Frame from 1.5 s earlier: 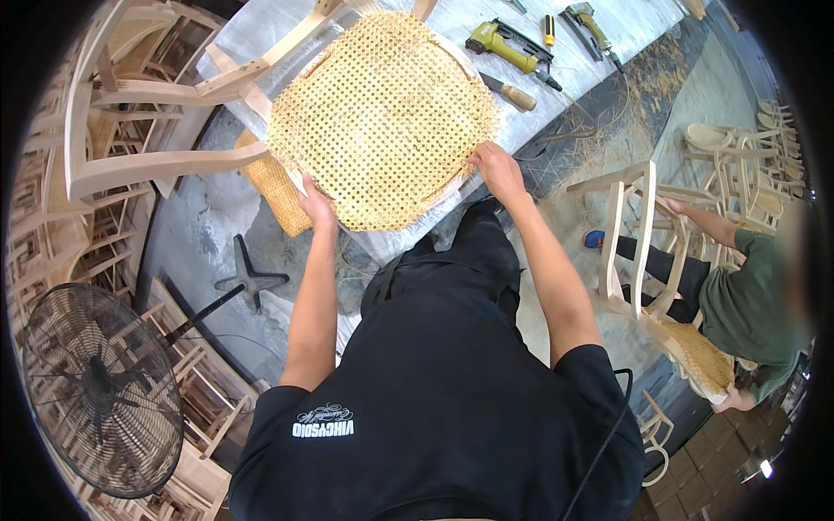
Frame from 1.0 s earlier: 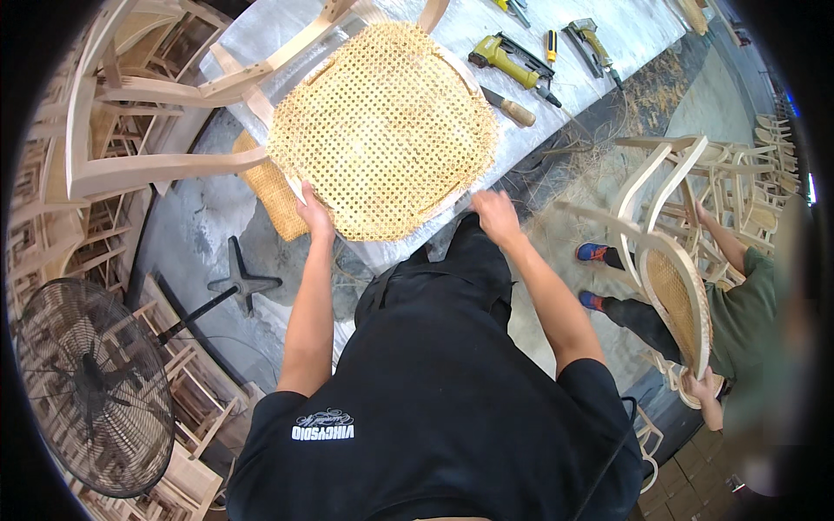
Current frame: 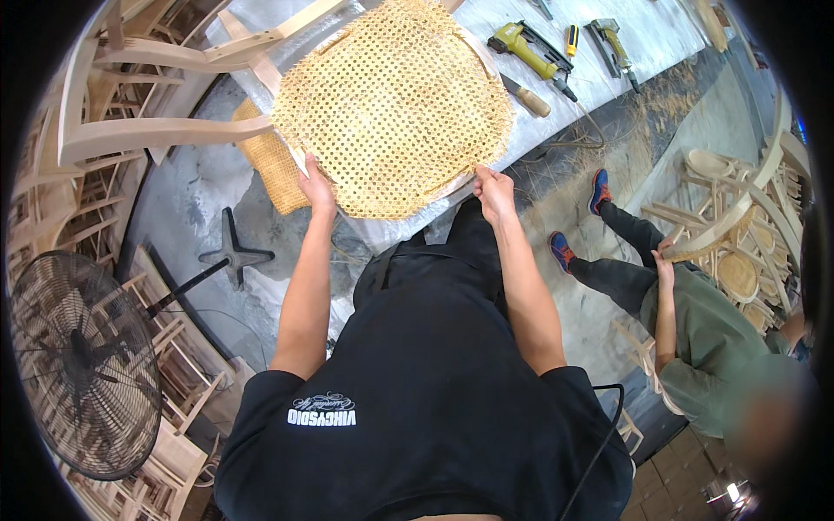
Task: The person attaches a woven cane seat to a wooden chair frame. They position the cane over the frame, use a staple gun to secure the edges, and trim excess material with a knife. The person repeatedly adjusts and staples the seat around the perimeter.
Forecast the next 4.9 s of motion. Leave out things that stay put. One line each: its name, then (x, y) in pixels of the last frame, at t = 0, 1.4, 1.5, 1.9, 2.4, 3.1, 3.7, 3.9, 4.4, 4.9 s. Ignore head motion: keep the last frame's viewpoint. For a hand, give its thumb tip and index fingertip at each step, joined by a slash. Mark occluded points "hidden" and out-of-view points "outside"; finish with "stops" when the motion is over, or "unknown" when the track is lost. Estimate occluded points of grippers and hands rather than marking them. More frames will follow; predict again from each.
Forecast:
right hand: (476, 164)/(470, 166) (468, 163)/(478, 165) (470, 162)/(479, 163) (475, 162)/(479, 159) (482, 159)/(484, 162) (482, 157)/(482, 157) (500, 236)/(503, 238) (490, 227)/(499, 213) (412, 216)/(409, 217) (411, 218)/(415, 226)

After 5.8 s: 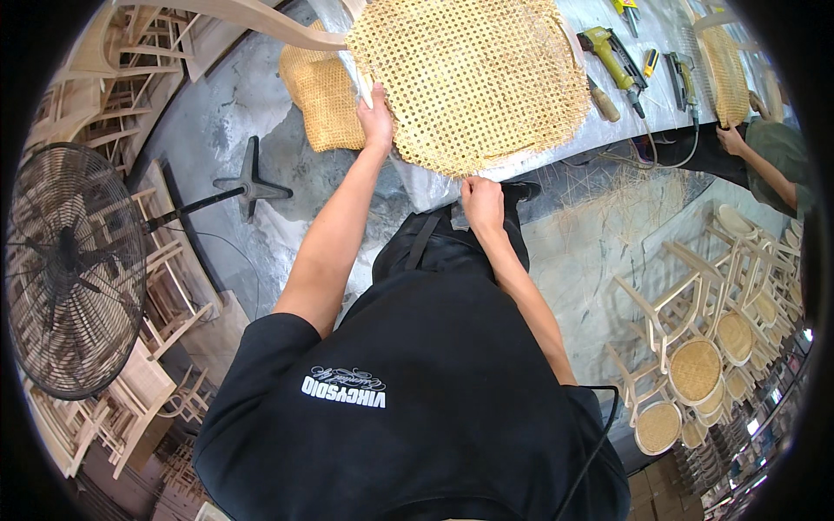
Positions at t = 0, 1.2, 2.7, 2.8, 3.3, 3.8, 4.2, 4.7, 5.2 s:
right hand: (464, 179)/(468, 184) (475, 176)/(469, 174) (498, 187)/(504, 185) (485, 174)/(486, 173) (473, 174)/(479, 177) (470, 169)/(479, 177) (496, 184)/(504, 192) (489, 175)/(483, 179) (480, 170)/(485, 172)

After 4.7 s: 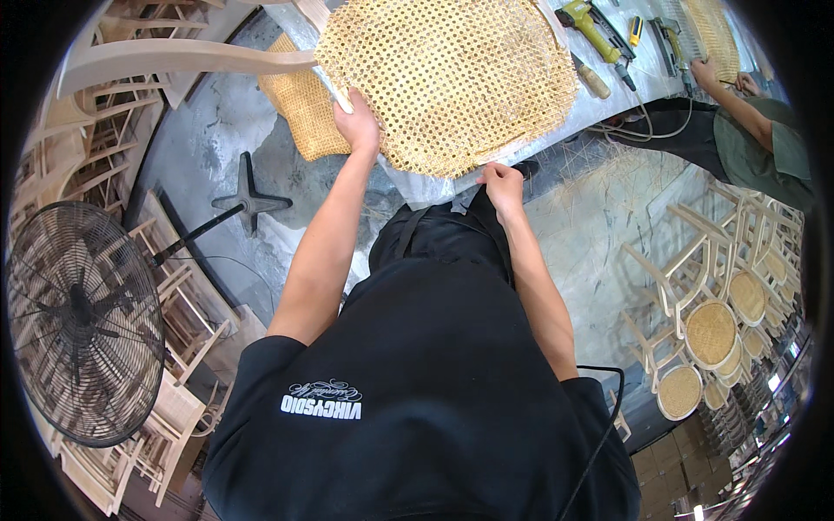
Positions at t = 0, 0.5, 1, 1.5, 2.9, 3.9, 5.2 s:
wooden chair frame with woven cane panel: (446, 78) (447, 77) (444, 76) (449, 71) (444, 56) (446, 56) (450, 62)
left hand: (350, 86)/(355, 92) (352, 87)/(357, 94) (349, 86)/(353, 87) (353, 81)/(360, 90) (346, 98)/(353, 110) (352, 96)/(357, 104) (352, 95)/(361, 106)
right hand: (483, 167)/(477, 172) (473, 163)/(478, 165) (470, 162)/(479, 170) (533, 197)/(546, 203) outside outside outside

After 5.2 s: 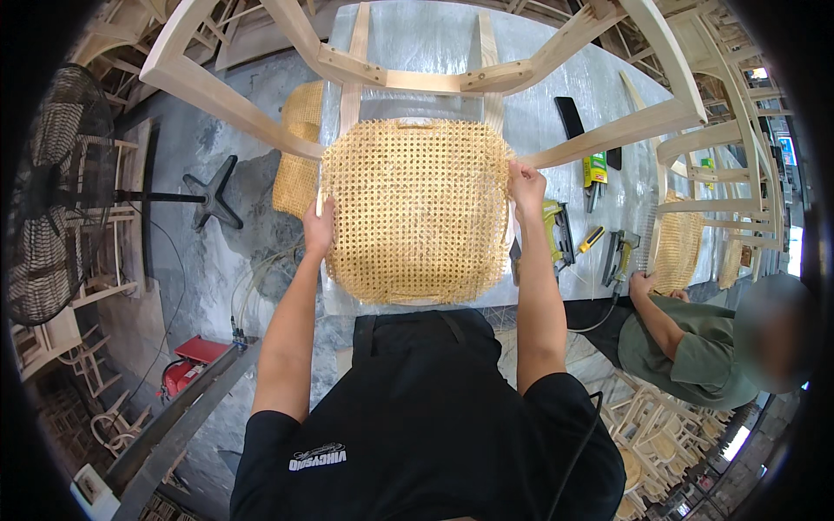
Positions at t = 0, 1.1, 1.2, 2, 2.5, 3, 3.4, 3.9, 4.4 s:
right hand: (509, 161)/(508, 167) (514, 161)/(515, 164) (513, 159)/(516, 162) (526, 189)/(528, 191) (513, 215)/(517, 210) (515, 169)/(517, 169) (504, 172)/(505, 166) (516, 182)/(516, 180) (513, 249)/(516, 251)

